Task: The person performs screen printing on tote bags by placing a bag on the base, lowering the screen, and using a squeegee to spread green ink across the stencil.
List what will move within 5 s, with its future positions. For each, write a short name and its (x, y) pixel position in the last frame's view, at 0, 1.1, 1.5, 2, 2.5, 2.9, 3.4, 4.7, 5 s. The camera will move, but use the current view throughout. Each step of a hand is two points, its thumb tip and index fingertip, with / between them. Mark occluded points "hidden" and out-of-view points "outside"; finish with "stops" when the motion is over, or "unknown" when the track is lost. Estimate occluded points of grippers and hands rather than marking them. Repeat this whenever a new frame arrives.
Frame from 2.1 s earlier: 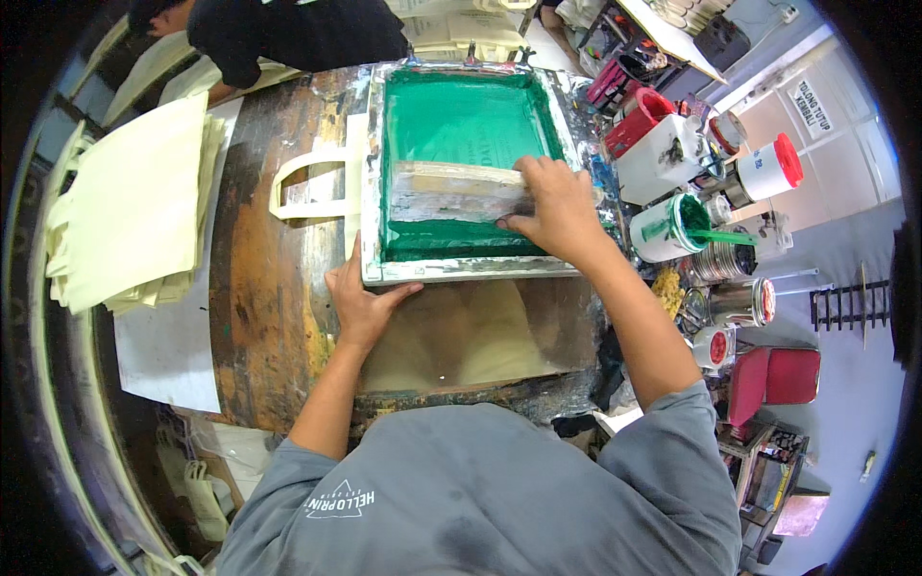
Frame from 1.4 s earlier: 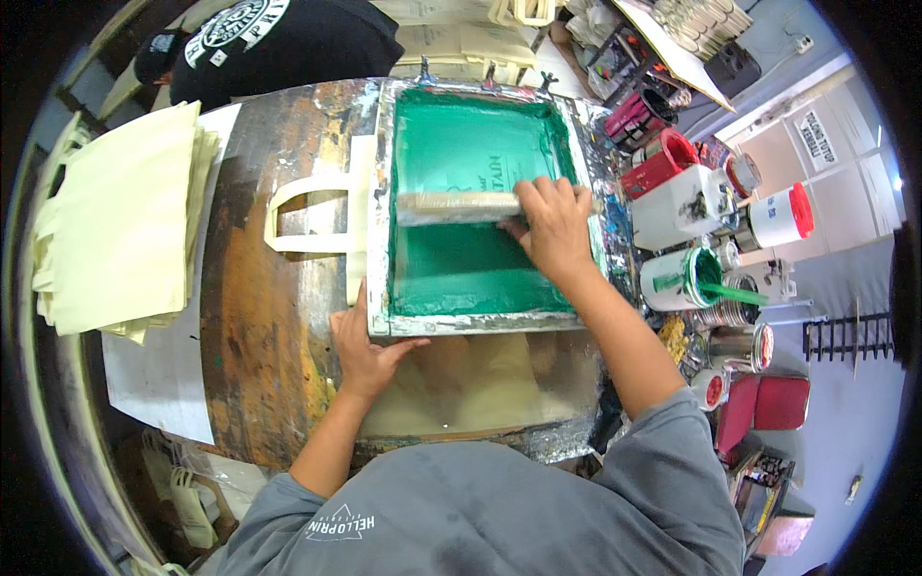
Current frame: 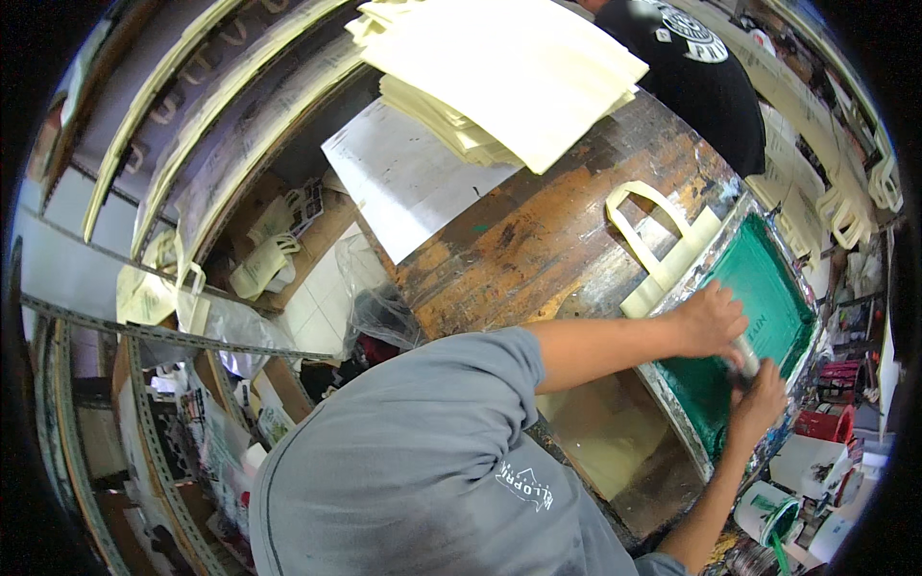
screen printing frame with green mesh: (735, 328) (790, 295) (838, 326) (837, 296) (815, 282) (827, 279) (839, 317) (828, 290) (834, 293)
wooden squeegee: (738, 346) (816, 310) (865, 294) (868, 276) (856, 268) (863, 270) (864, 283) hidden hidden
cream tote bag: (674, 265) (674, 265) (728, 327) (684, 175) (663, 58) (663, 58) (663, 58) hidden hidden
cream tote bag: (504, 65) (504, 65) (504, 65) (504, 65) (504, 65) (503, 25) (686, 267) (722, 321) (726, 317)
small bunch of cream tote bags: hidden hidden hidden hidden hidden (506, 36) (680, 272) (719, 326) (723, 321)
left hand: (732, 366)/(724, 323) (703, 347)/(716, 233) (634, 312)/(667, 302) (593, 73)/(628, 68) (493, 126)/(508, 84) (517, 73)/(535, 54) (679, 348)/(706, 344) (619, 308)/(631, 302) (633, 296)/(649, 283)
right hand: (741, 384)/(761, 369) (817, 359)/(842, 372) (870, 305)/(878, 335) (877, 303)/(883, 330) (878, 314)/(891, 324) (876, 310)/(884, 330) (872, 297)/(882, 324) (885, 294)/(877, 343) (885, 293)/(877, 344)

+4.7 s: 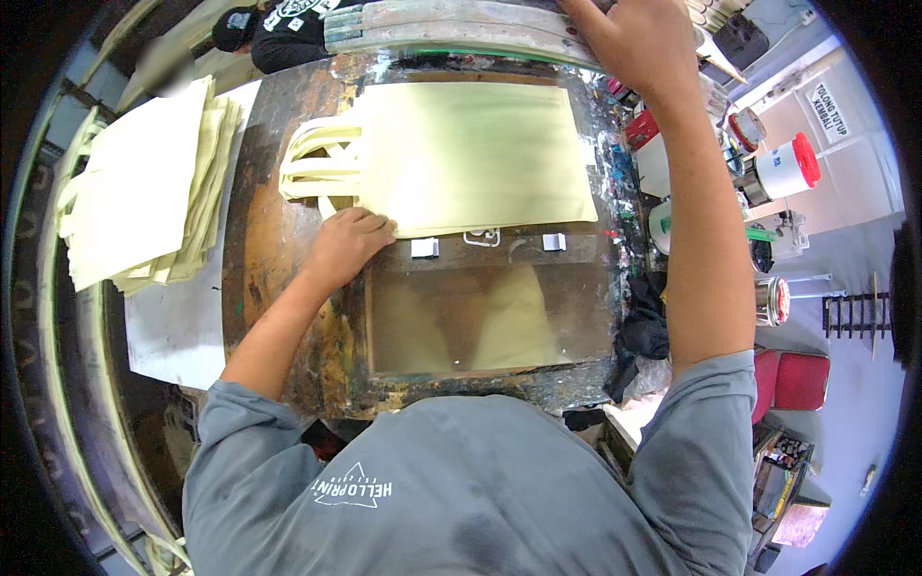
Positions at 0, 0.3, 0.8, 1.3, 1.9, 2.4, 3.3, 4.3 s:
screen printing frame with green mesh: (483, 35) (486, 30) (491, 19) (502, 33) (512, 33) (529, 4) (500, 31) (482, 110)
wooden squeegee: hidden hidden outside outside outside hidden hidden (495, 105)
cream tote bag: (473, 156) (471, 149) (470, 148) (468, 151) (470, 159) (477, 172) (474, 161) (374, 153)
small bunch of cream tote bags: (473, 161) (470, 155) (471, 152) (470, 156) (472, 159) (482, 170) (477, 166) (483, 221)
left hand: (383, 242)/(388, 227) (380, 222)/(381, 201) (352, 219)/(364, 199) (347, 220)/(357, 201) (480, 122)/(460, 84) (489, 137)/(472, 87) (517, 249)/(527, 218) (430, 190)/(377, 139)
right hand: outside/(599, 8) outside/(596, 8) outside outside/(590, 12) outside outside outside (536, 133)/(561, 88)

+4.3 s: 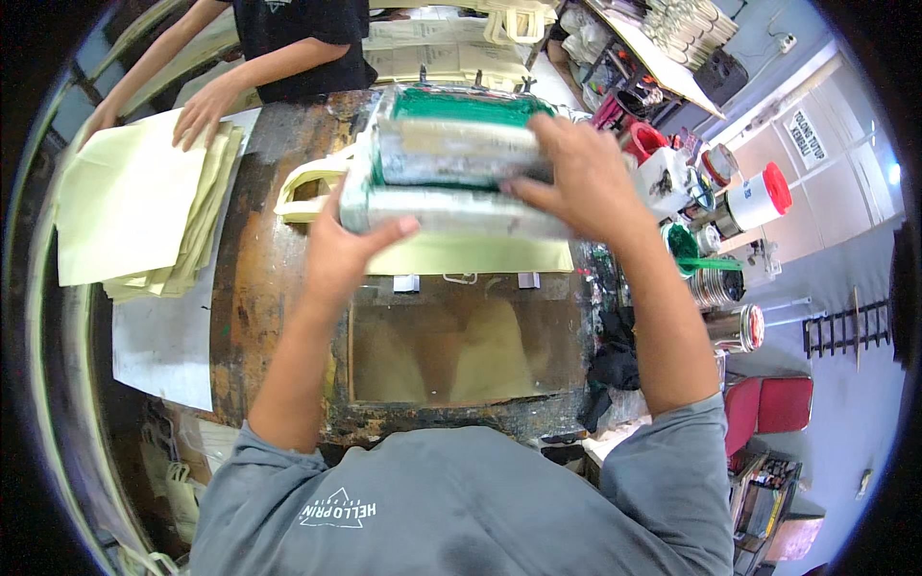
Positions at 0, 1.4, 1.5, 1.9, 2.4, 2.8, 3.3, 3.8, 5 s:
screen printing frame with green mesh: (464, 156) (476, 190) (476, 190) (476, 190) (476, 190) (476, 190) (464, 199) (458, 200) (468, 195)
wooden squeegee: (475, 151) (468, 103) (467, 100) (464, 133) (470, 235) (463, 232) (474, 233) (491, 237) (481, 111)
left hand: (413, 229)/(366, 177) (427, 180)/(390, 115) (455, 119)/(428, 75) (464, 136)/(424, 125) (466, 244)/(429, 230) (441, 287)/(391, 216) (415, 312)/(372, 255) stops
right hand: (511, 178)/(536, 135) (479, 118)/(480, 88) (477, 117)/(481, 90) (481, 148)/(486, 120) (502, 254)/(501, 221) (497, 254)/(503, 221) (508, 254)/(520, 222) (520, 262)/(525, 219) (502, 135)/(507, 99)

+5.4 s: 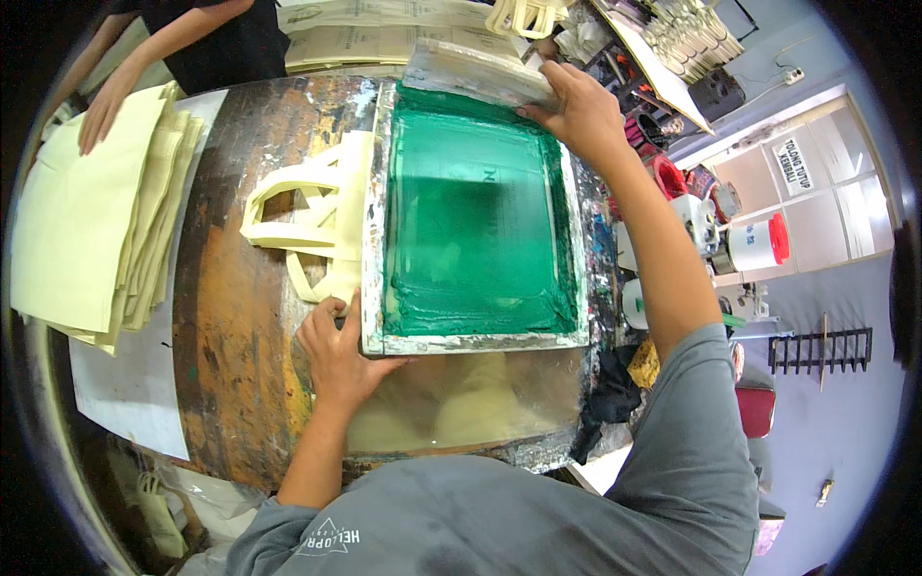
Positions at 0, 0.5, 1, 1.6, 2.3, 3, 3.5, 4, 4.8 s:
screen printing frame with green mesh: (475, 213) (475, 220) (482, 223) (475, 225) (471, 234) (468, 231) (473, 228) (474, 220) (487, 231)
wooden squeegee: (487, 79) (482, 107) (476, 206) (485, 272) (490, 285) (484, 273) (513, 148) (469, 146) (474, 100)
right hand: (524, 113)/(541, 82) (515, 129)/(523, 103) (522, 230)/(532, 193) (526, 292)/(535, 262) (520, 305)/(533, 274) (507, 291)/(507, 275) (546, 158)/(542, 141) (497, 152)/(509, 132) (496, 121)/(513, 102)

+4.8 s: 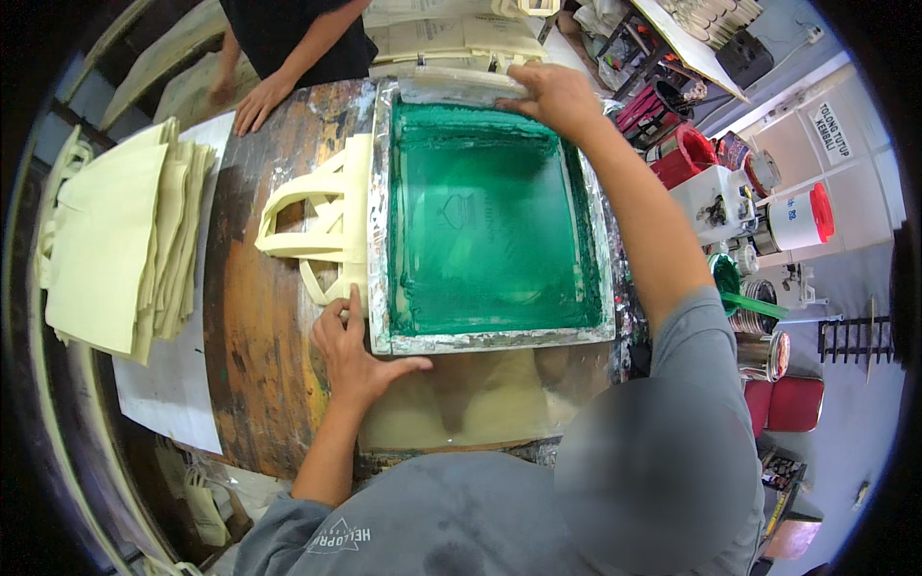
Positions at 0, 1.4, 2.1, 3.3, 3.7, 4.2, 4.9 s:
screen printing frame with green mesh: (490, 216) (490, 216) (490, 216) (503, 199) (511, 131) (508, 60) (503, 64)
wooden squeegee: (473, 86) (486, 95) (486, 215) (517, 159) (527, 60) outside outside
cream tote bag: (356, 213) (356, 213) (356, 213) (356, 213) (495, 198) (389, 215) (184, 301)
left hand: (427, 362)/(358, 288) (473, 93)/(428, 83) (468, 225)/(417, 215) (403, 292)/(322, 217) (405, 288)/(405, 247) (207, 211)/(222, 180) (493, 370)/(486, 289)
right hand: (499, 106)/(515, 83) (517, 109)/(534, 89) (528, 237)/(543, 207) (581, 199)/(646, 176) (608, 74)/(663, 82) outside/(656, 32) (624, 19)/(678, 85)

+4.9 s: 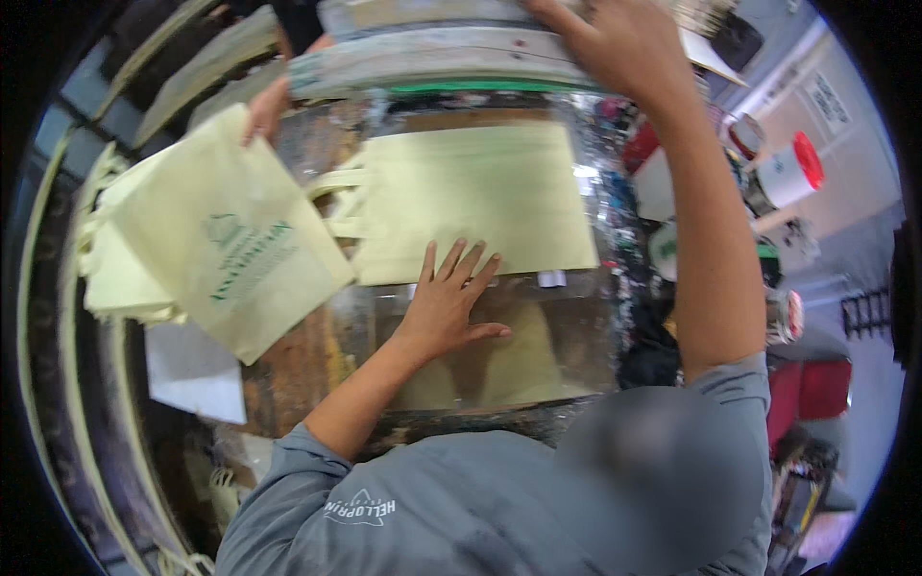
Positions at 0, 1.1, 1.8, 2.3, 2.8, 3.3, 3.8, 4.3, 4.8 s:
screen printing frame with green mesh: (468, 60) (484, 187) (484, 195) (483, 189) (483, 189) (483, 189) (483, 189) (468, 157) (460, 89)
wooden squeegee: (461, 12) (483, 188) (480, 180) (469, 94) (481, 111) (484, 212) (497, 283) (482, 157) (455, 26)
left hand: (499, 334)/(488, 257) (436, 312)/(380, 255) (437, 329)/(380, 268) (423, 297)/(357, 220) (469, 121)/(428, 106) (476, 227)/(429, 212) (426, 318)/(384, 271) (400, 245)/(344, 198) (395, 263)/(400, 248)
right hand: (538, 7)/(607, 49) (541, 221)/(553, 176) (533, 192)/(540, 164) (516, 109)/(521, 79) (515, 126)/(517, 97) (538, 232)/(538, 199) (529, 305)/(542, 268) (544, 169)/(591, 130) (531, 21)/(578, 10)

